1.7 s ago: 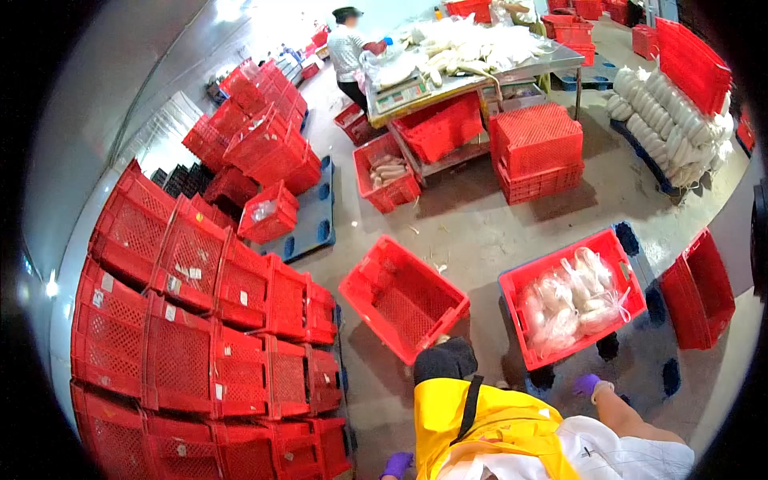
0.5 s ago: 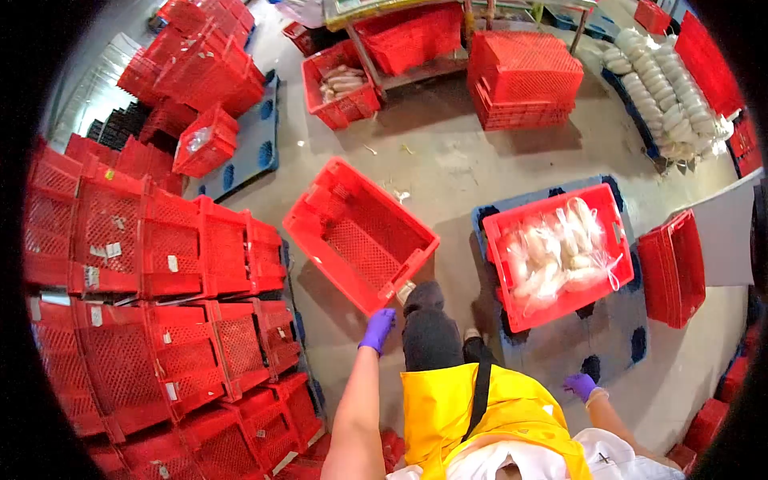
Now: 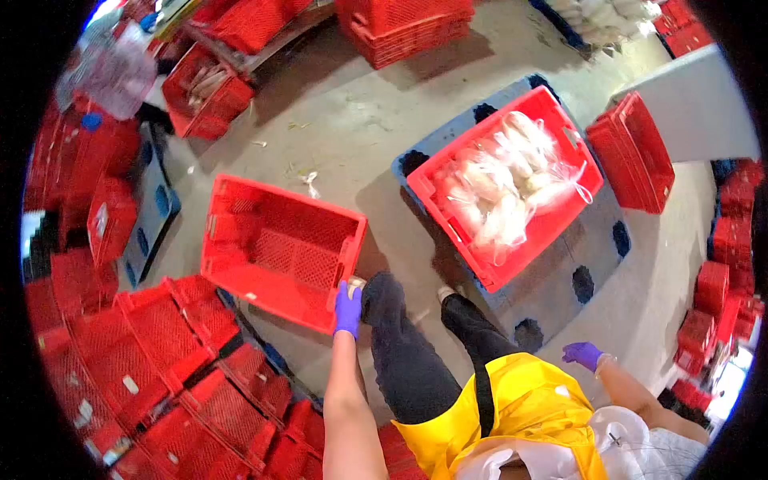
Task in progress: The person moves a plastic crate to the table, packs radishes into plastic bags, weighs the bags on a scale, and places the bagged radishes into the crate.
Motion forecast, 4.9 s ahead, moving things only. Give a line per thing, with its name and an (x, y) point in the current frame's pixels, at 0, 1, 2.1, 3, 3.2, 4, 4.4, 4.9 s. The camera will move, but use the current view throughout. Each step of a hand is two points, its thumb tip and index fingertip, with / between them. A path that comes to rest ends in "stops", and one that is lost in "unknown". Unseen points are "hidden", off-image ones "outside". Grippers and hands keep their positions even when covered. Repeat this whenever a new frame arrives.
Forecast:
red plastic crate: (284, 252) (281, 251) (285, 251) (284, 249) (284, 249) (285, 249) (247, 268) (237, 250)
left hand: (358, 290)/(343, 282) (354, 273)/(346, 268) (350, 275)/(347, 270) (347, 273)/(346, 269) (348, 273)/(346, 269) (349, 270)/(348, 270) (320, 307)/(304, 311) (92, 272)/(100, 281)
right hand: (568, 357)/(563, 353) (554, 363)/(549, 357) (563, 355)/(560, 354) (556, 343)/(553, 343) (558, 341)/(554, 341) (559, 351)/(556, 347) (548, 345)/(544, 346) (513, 307)/(494, 284)

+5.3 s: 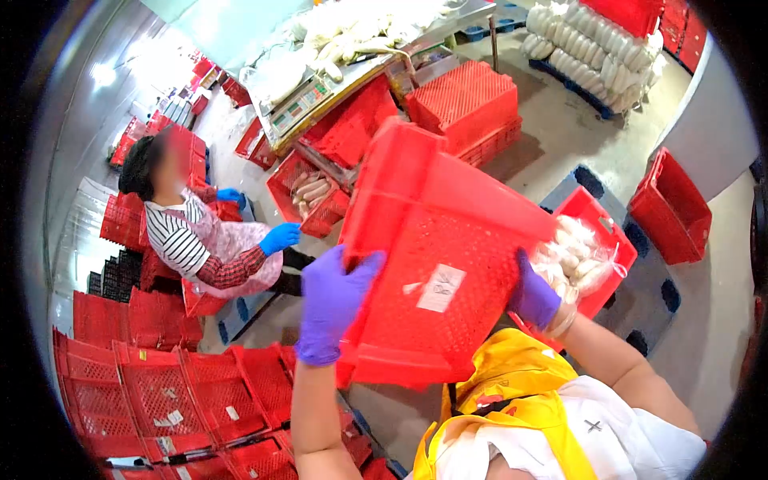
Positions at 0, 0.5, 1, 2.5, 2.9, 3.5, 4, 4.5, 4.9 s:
red plastic crate: (438, 258) (484, 122) (456, 86) (449, 54) stops
clear plastic bag of radishes: (286, 79) (286, 79) (286, 79) (286, 79) (276, 80) (263, 70) (262, 69) (270, 56) (275, 62)
white radish: hidden hidden hidden (263, 61) (275, 75) (263, 70) (265, 67) (277, 72) (285, 76)
left hand: (375, 255)/(361, 262) (489, 162)/(461, 149) (423, 118)/(420, 114) (250, 72)/(235, 78) (244, 88)/(238, 95) (247, 62)/(224, 66) (245, 88)/(247, 88) (238, 74)/(242, 74) (252, 69)/(253, 71)
right hand: (518, 256)/(485, 264) (511, 229)/(489, 231) (494, 150)/(488, 162) (271, 54)/(275, 36) (281, 49)/(284, 49) (258, 52)/(256, 53) (293, 78)/(296, 77) (267, 83)/(267, 83) (272, 92)/(272, 94)

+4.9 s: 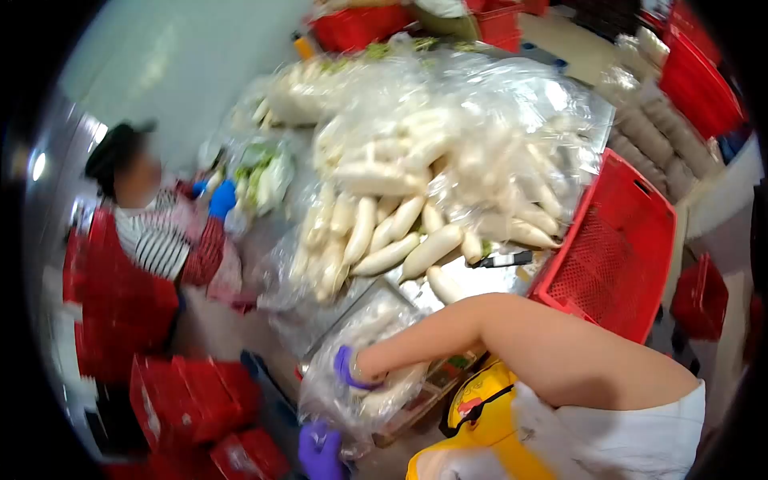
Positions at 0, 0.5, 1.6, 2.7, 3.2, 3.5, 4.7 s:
clear plastic bag of radishes: (366, 366) (371, 359) (359, 319) (350, 371) (345, 346) (322, 353) (322, 405)
white radish: (382, 360) (353, 312) (431, 251) stops
tapered white radish: hidden hidden (399, 211) (355, 370) (353, 347) (333, 355) (330, 395)
long white radish: (386, 256) (386, 256) (386, 256) (386, 256) (384, 256) (368, 262) (328, 267)
left hand: (332, 436)/(324, 421) (250, 433)/(258, 411) (290, 416)/(281, 397) (284, 432)/(259, 415) (296, 427)/(274, 405) (274, 424)/(275, 402) (262, 436)/(267, 400)
right hand: (356, 390)/(350, 386) (379, 323)/(335, 292) (386, 240)/(368, 226) (373, 347)/(358, 337) (372, 261)/(366, 254) (368, 253)/(365, 245) (346, 318)/(304, 274)

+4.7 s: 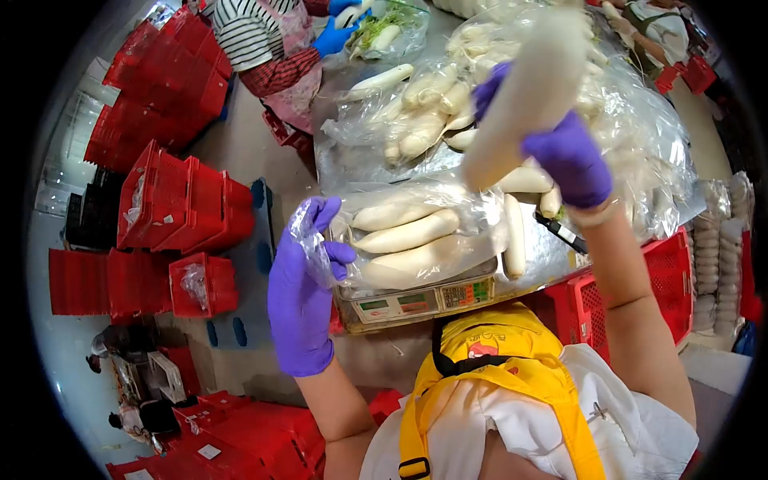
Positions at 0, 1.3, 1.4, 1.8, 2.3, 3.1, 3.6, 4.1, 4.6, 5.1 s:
clear plastic bag of radishes: (406, 234) (378, 313) (378, 313) (393, 245) (393, 238) (446, 237) (446, 237) (446, 237) (446, 237) (425, 250)
black-handled knife: (562, 233) (562, 233) (562, 233) (562, 233) (562, 233) (562, 233) (564, 257) (570, 268) (558, 266) (567, 237)
tapered white radish: (406, 233) hidden hidden (391, 249) (379, 240) (377, 202) (510, 262) (538, 291) (534, 310) (396, 212)
long white radish: (528, 96) (404, 282) (404, 282) (408, 247) hidden hidden hidden hidden hidden hidden
left hand: (287, 241)/(314, 203) (301, 309)/(233, 284) (308, 298)/(251, 290) (343, 277)/(339, 265) (339, 241)/(347, 222) (392, 198)/(371, 155) (525, 271)/(524, 237) (556, 297)/(556, 265) (543, 341)/(547, 281) (401, 240)/(392, 191)
right hand: (514, 151)/(480, 89) (469, 288)/(456, 263) (416, 290)/(397, 273) (396, 203)/(383, 196) (350, 239)/(357, 231) (574, 169)/(570, 155) (569, 275)/(569, 265) (584, 299)/(599, 275) (560, 274)/(566, 271) (476, 240)/(480, 215)

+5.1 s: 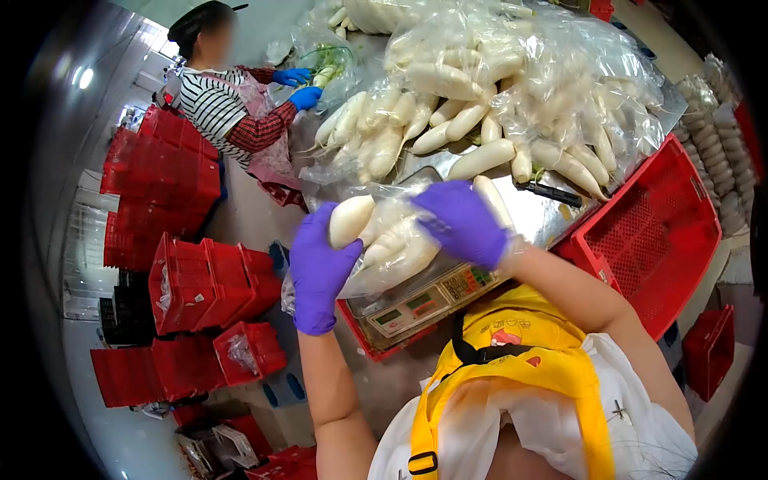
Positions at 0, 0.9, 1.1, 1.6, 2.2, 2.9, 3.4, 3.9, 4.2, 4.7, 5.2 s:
clear plastic bag of radishes: (386, 246) (389, 248) (389, 248) (388, 251) (375, 243) (375, 256) (384, 247) (376, 257) (387, 258) (516, 258) (689, 235)
tapered white radish: (349, 222) (378, 234) (378, 234) (378, 234) hidden hidden hidden hidden hidden hidden hidden
left hand: (359, 242)/(337, 206) (323, 277)/(304, 253) (256, 341)/(243, 326) (319, 316)/(316, 331) (299, 250)/(291, 211) (322, 243)/(313, 234) (328, 269)/(330, 255) (331, 249)/(327, 226) (336, 240)/(331, 229) (538, 163)/(574, 119) (620, 157)/(633, 120)
right hand: (426, 222)/(418, 199) (428, 245)/(427, 182) (455, 224)/(465, 154) (425, 275)/(432, 201) (353, 216)/(313, 198) (364, 247)/(362, 251) (419, 256)/(429, 245) (340, 232)/(316, 215) (352, 238)/(349, 236) (504, 238)/(515, 222) (702, 241)/(699, 241)

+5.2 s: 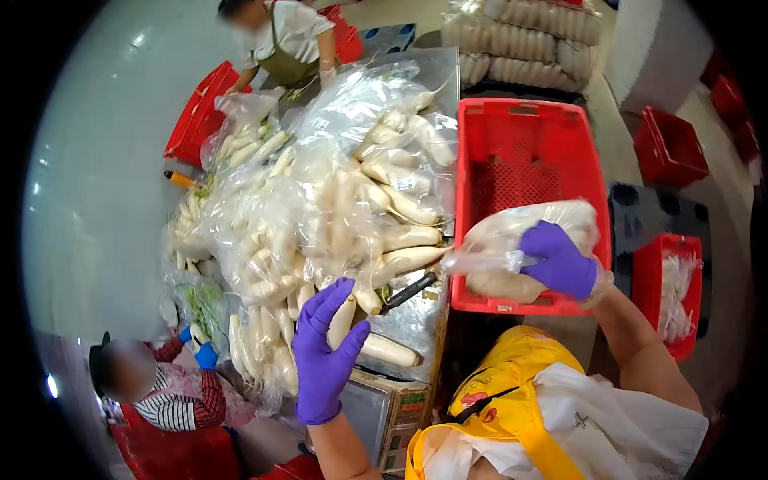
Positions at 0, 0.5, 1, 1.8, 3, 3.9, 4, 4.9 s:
clear plastic bag of radishes: (522, 250) (507, 254) (509, 263) stops
clear plastic bag of radishes: (334, 216) (334, 216) (322, 211) (315, 459) outside outside outside (331, 432)
left hand: (362, 330)/(343, 286) (307, 203)/(260, 187) (283, 187)/(295, 186) outside/(228, 479) outside outside outside outside
right hand: (531, 265)/(531, 259) (521, 256)/(525, 252) (357, 219)/(341, 154) (262, 420)/(263, 420) outside (345, 449)/(345, 442) (339, 457)/(336, 450) (306, 250)/(307, 261)

